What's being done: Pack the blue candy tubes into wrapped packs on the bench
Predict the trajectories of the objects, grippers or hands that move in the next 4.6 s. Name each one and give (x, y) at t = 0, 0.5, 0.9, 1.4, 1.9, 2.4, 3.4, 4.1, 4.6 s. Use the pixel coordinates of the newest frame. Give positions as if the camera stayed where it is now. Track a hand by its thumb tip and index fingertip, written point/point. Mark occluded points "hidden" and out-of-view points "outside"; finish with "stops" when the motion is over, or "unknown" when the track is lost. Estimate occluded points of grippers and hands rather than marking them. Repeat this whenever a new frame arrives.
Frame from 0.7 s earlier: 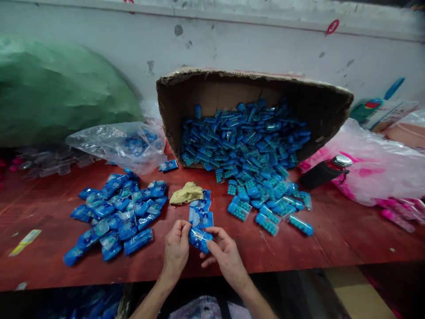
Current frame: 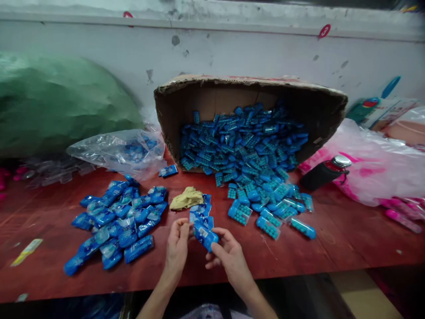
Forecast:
blue candy tube with printed wrapper: (205, 236) (216, 233) (218, 232) (214, 233) (218, 227) (218, 218) (202, 232) (203, 240) (201, 242)
crumpled yellow cloth: (187, 198) (192, 193) (187, 188) (182, 182) (180, 175) (178, 190) stops
left hand: (187, 224)/(188, 223) (192, 194)/(190, 186) unknown
right hand: (211, 242)/(212, 231) (224, 239)/(223, 230) (225, 234)/(223, 228) (221, 235)/(220, 229) (226, 231)/(224, 225) (225, 223)/(225, 216) (206, 238)/(211, 227) (210, 247)/(210, 236) (209, 248)/(211, 232)

